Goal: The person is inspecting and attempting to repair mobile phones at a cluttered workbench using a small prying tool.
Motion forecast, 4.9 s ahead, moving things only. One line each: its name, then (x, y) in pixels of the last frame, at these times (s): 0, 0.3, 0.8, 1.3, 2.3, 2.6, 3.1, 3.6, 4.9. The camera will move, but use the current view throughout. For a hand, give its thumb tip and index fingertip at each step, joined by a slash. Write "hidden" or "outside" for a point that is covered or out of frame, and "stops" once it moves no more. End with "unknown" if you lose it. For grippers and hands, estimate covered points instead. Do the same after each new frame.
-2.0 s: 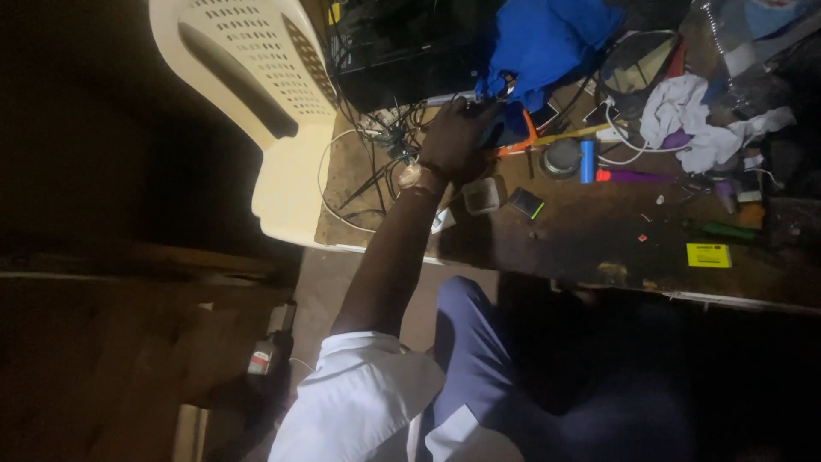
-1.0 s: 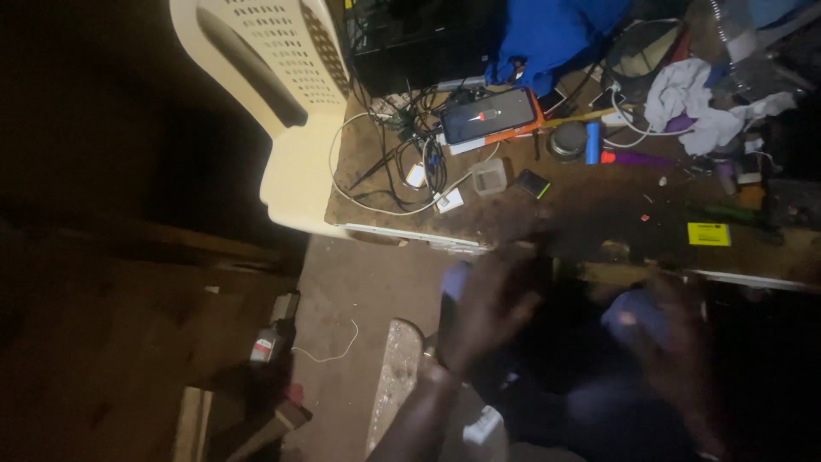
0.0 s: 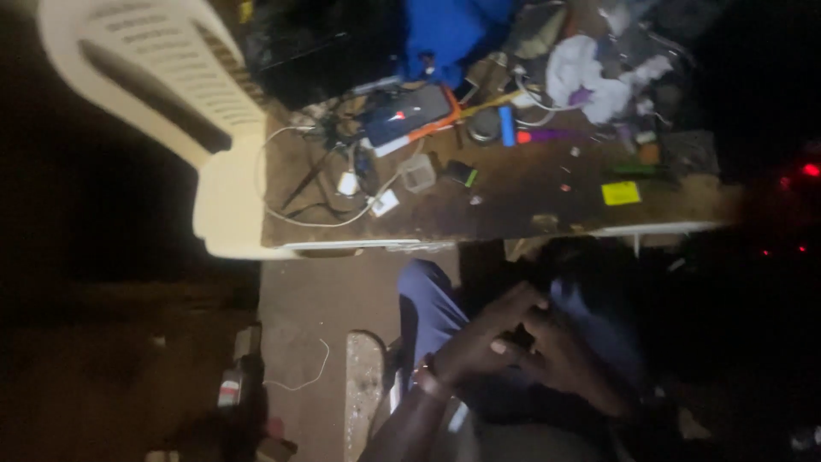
yellow flat battery: (621, 193) (621, 193) (621, 193) (621, 193) (621, 193) (621, 193) (604, 193) (600, 198) (503, 190)
left hand: (525, 346)/(547, 310) (524, 316)/(543, 297) (511, 298)/(509, 296) (499, 313)/(491, 340) (466, 258)/(474, 291) (493, 286)/(496, 279) (483, 214)/(477, 183) (501, 188)/(498, 160) (497, 187)/(489, 151)
right hand: (498, 344)/(507, 328) (521, 330)/(514, 312) (561, 304)/(552, 299) (639, 248)/(617, 270) (574, 307)/(583, 322) (613, 239)/(614, 232) (614, 196)/(620, 170) (580, 205)/(597, 182) (526, 148)/(529, 151)

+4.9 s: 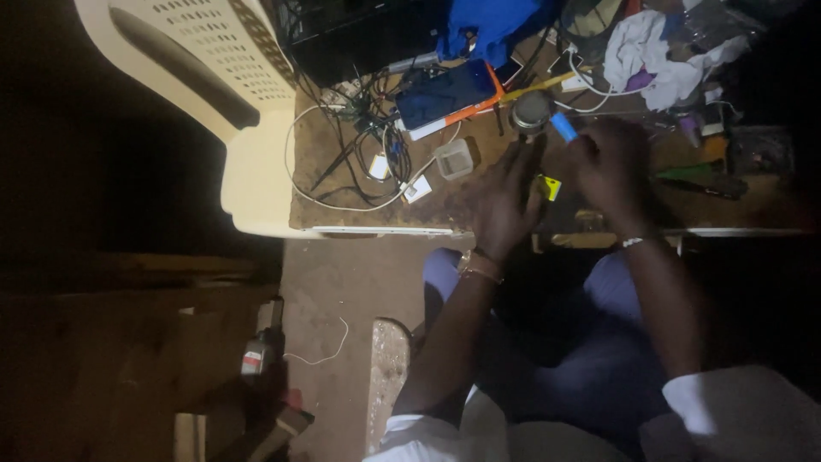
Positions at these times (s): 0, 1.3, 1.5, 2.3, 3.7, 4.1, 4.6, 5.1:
blue cylindrical battery: (564, 127) hidden hidden (593, 162) (531, 159) (534, 149) stops
purple screwdriver with orange cap: (608, 129) (608, 129) (608, 129) (608, 129) (598, 157) (633, 147) (622, 164) (593, 147)
left hand: (542, 182)/(536, 144) (533, 190)/(538, 142) (538, 187)/(536, 142) (535, 188)/(534, 145) (541, 185)/(533, 145) (536, 191)/(540, 141) (534, 200)/(537, 149) (534, 200)/(536, 160)

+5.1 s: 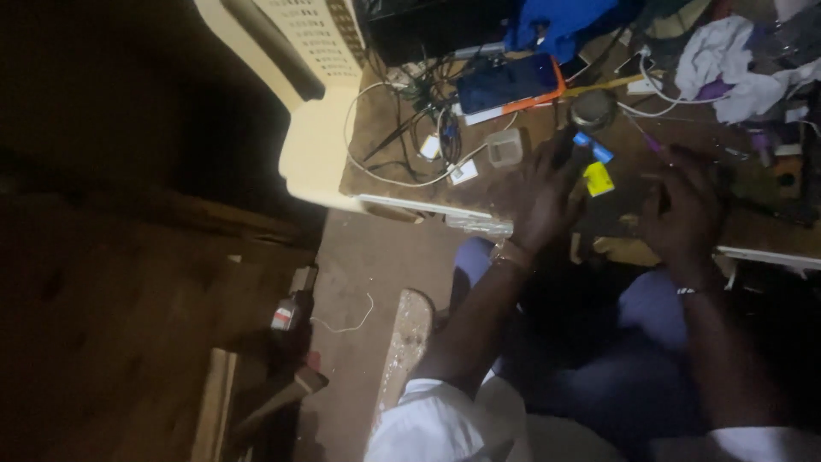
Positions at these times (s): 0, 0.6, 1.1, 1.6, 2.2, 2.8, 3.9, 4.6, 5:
purple screwdriver with orange cap: (654, 145) hidden hidden hidden (673, 157) stops
red smartphone with black screen: hidden hidden outside outside (505, 325) (597, 318) (609, 258) (589, 223) (597, 216)
black phone case: hidden hidden outside outside (506, 328) (597, 321) (609, 258) (589, 223) (597, 216)
left hand: (582, 192)/(591, 152) (112, 273)/(133, 252) outside outside (467, 319)/(502, 316) (558, 294)/(597, 294) (582, 308)/(590, 270) (557, 190)/(624, 190) (564, 177)/(629, 182)
right hand: (660, 191)/(642, 176) (547, 139)/(535, 124) unknown

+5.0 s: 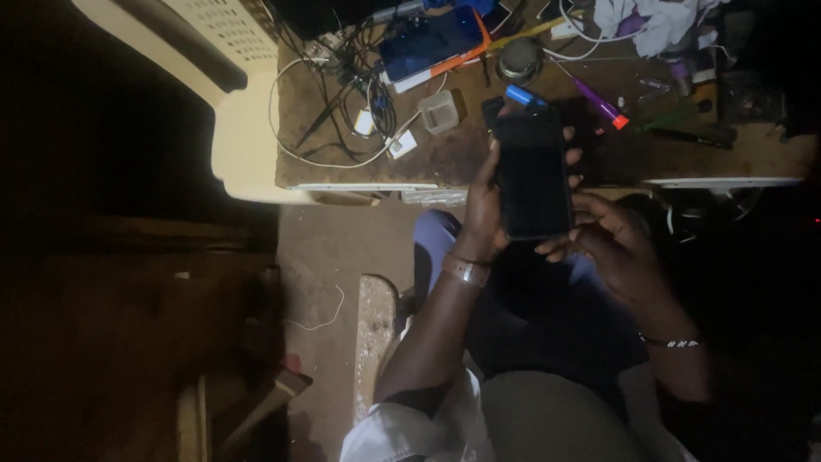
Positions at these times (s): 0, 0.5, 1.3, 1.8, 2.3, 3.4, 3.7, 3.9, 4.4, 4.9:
left hand: (494, 140)/(556, 135) (486, 141)/(557, 134) (493, 147)/(562, 140) (495, 144)/(565, 138) (497, 143)/(570, 133) (468, 140)/(481, 109) (463, 139)/(487, 111) (471, 141)/(485, 115) (481, 142)/(486, 122) (485, 142)/(496, 116)
right hand: (568, 232)/(554, 200) (567, 237)/(548, 215) (568, 240)/(549, 220) (575, 240)/(555, 219) (580, 237)/(559, 219) (550, 247)/(543, 229) (551, 250)/(547, 231) (548, 246)/(546, 228) (555, 246)/(550, 226) (592, 217)/(579, 194)

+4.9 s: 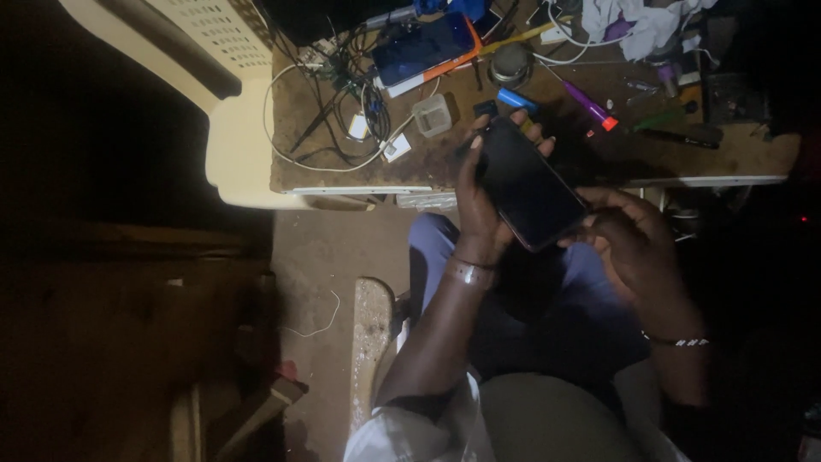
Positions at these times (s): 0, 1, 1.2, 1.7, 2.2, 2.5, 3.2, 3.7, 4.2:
red smartphone with black screen: (530, 184) (533, 182) (531, 184) (528, 181) (528, 181) (532, 180) (523, 170) stops
black phone case: (530, 184) (533, 182) (531, 184) (528, 181) (528, 181) (532, 180) (523, 170) stops
left hand: (479, 145)/(489, 119) (480, 136)/(494, 125) (478, 139)/(493, 126) (472, 139)/(485, 119) (469, 139)/(485, 121) (473, 136)/(489, 113) (463, 135)/(480, 116) (452, 143)/(464, 116) (455, 138)/(461, 109)
right hand: (585, 218)/(572, 195) (582, 218)/(571, 197) (582, 217)/(569, 198) (572, 217)/(568, 220) (576, 220)/(563, 213) (578, 215)/(573, 198) (544, 226)/(543, 208) (547, 228)/(550, 204) (519, 234)/(568, 175)

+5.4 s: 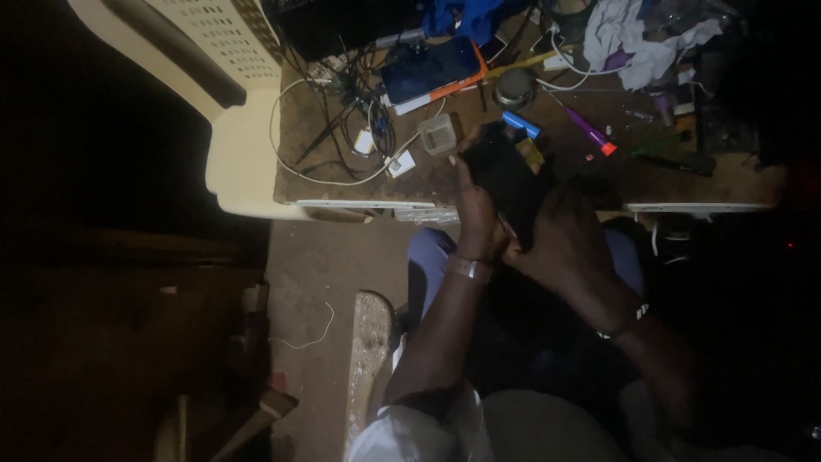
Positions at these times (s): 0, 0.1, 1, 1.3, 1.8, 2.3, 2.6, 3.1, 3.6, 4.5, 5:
red smartphone with black screen: (507, 186) (511, 185) (502, 181) (502, 187) (514, 193) (513, 198) (520, 203) (567, 176) (583, 177) (582, 185) (575, 196)
black phone case: (507, 186) (511, 185) (499, 176) (499, 181) (507, 185) (494, 171) (482, 155) (493, 172) (483, 176) (486, 159) (487, 148)
left hand: (456, 143)/(493, 127) (463, 142)/(494, 127) (440, 135)/(481, 119) (453, 144)/(487, 134) (453, 145)/(488, 134) (449, 139)/(487, 127) (437, 131)/(466, 112) (450, 131)/(473, 112) (446, 132)/(483, 140) (506, 123)/(485, 96) (545, 185)/(543, 160)
right hand: (506, 243)/(551, 197) (495, 242)/(550, 193) (496, 244)/(545, 193) (485, 233)/(542, 195) (502, 232)/(550, 210) (506, 243)/(553, 224) (514, 238)/(556, 215) (627, 190)/(570, 210) (649, 201)/(577, 204) (653, 213)/(563, 214) (642, 223)/(562, 221)

